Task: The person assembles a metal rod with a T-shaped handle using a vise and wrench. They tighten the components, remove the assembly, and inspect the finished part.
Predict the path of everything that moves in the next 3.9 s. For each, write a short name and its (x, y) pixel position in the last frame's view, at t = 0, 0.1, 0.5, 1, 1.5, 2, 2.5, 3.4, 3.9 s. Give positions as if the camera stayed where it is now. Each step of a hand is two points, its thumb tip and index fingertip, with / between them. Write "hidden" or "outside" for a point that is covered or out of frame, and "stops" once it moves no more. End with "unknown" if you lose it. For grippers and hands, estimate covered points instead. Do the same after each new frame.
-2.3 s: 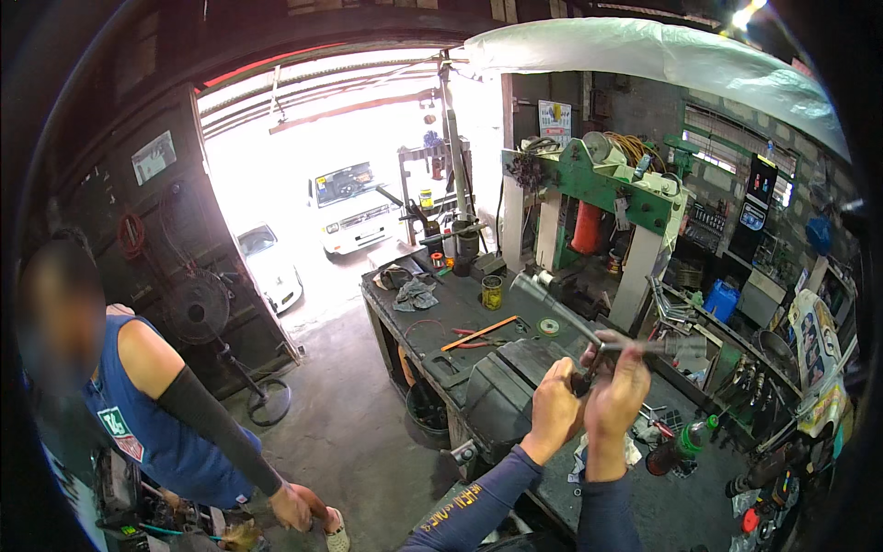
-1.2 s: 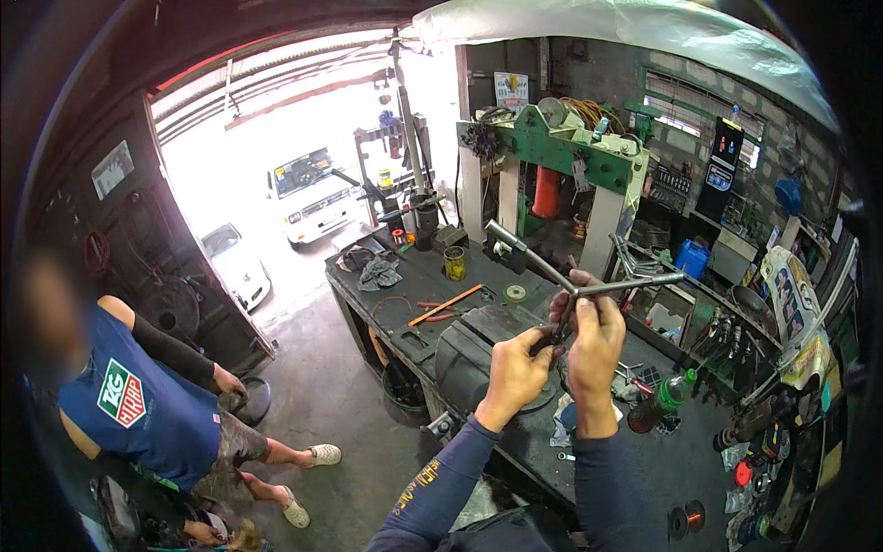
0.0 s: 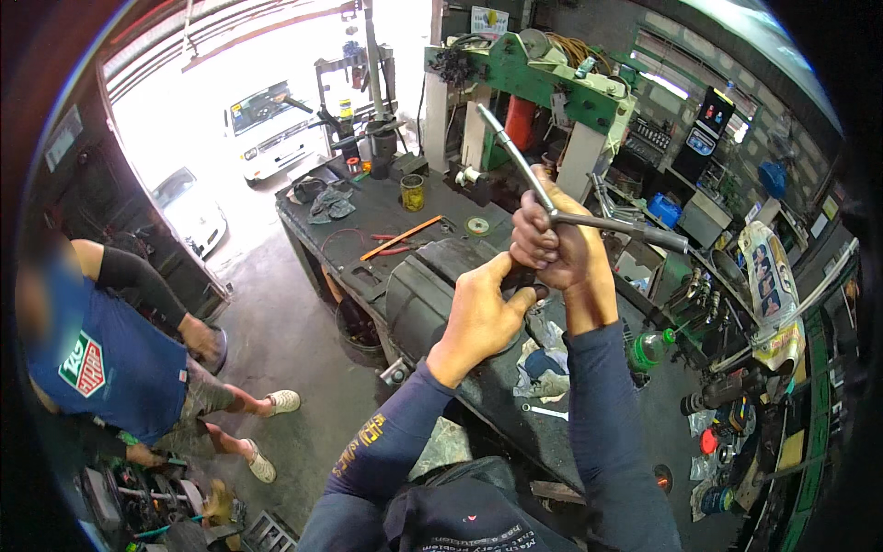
Y-shaped metal socket wrench: (553, 217) (552, 220) (552, 233) (561, 230) (566, 226) (550, 220) (555, 227) (559, 234) (553, 235)
right hand: (545, 168)/(546, 222) (549, 180)/(532, 218) (565, 188)/(532, 225) (547, 241)/(557, 215) (570, 229)/(561, 206) (547, 177)/(516, 212) (525, 235)/(570, 216) (594, 191)/(543, 200) (548, 238)/(560, 214)

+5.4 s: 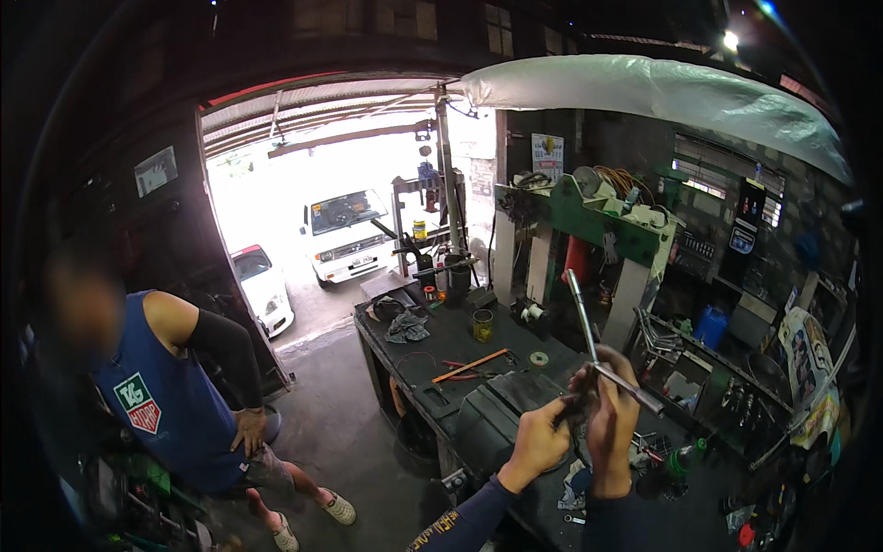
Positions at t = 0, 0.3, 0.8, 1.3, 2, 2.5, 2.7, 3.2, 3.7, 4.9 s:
Y-shaped metal socket wrench: (596, 366) (597, 365) (580, 368) (596, 373) (580, 365) (579, 362) (579, 361) (582, 353) (584, 356) (591, 354)
right hand: (612, 360)/(594, 350) (603, 325)/(587, 372) (572, 324)/(571, 369) (622, 361)/(590, 363) (588, 341)/(566, 352) (580, 334)/(561, 348) (578, 335)/(559, 350) (589, 363)/(573, 364) (576, 369)/(582, 364) (579, 376)/(574, 361)

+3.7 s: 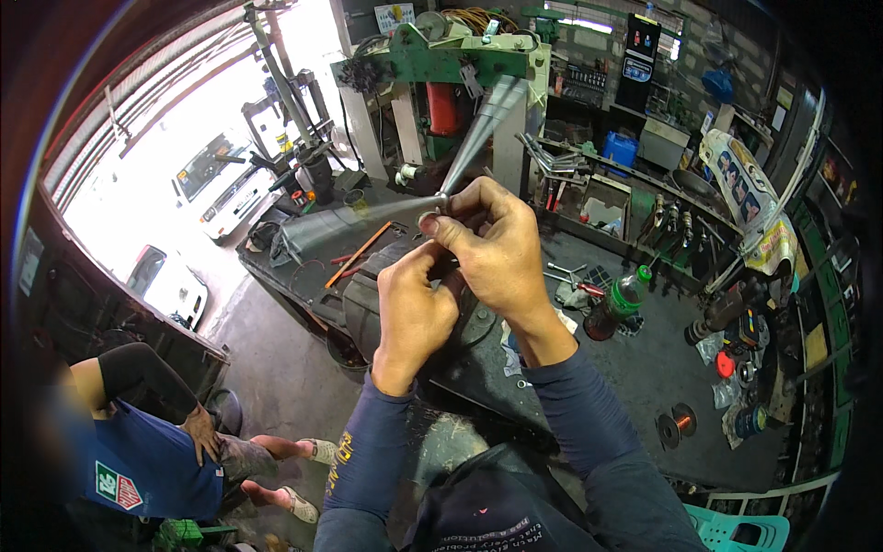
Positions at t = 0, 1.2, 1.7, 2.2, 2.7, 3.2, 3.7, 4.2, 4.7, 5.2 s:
Y-shaped metal socket wrench: (441, 201) (451, 196) (445, 202) (442, 201) (438, 206) (423, 206) (447, 196) (446, 191) (452, 193) (441, 197)
plastic oil bottle with green cap and spout: (617, 304) (617, 304) (617, 304) (617, 304) (617, 304) (611, 293) (596, 286) (602, 276) (602, 278) (594, 302)
left hand: (461, 270)/(457, 248) (449, 271)/(458, 236) (461, 273)/(457, 250) (457, 263)/(447, 242) (457, 263)/(456, 246) (459, 257)/(452, 239) (471, 253)/(462, 240) (461, 251)/(463, 222) (465, 247)/(453, 217) (457, 224)/(445, 219)
right hand: (432, 221)/(440, 213) (438, 230)/(426, 212) (425, 232)/(436, 219) (416, 219)/(432, 208) (502, 266)/(528, 243) (594, 299)/(622, 277) (599, 299)/(573, 258) (583, 286)/(554, 253) (581, 289)/(557, 257) (598, 325)/(588, 268)

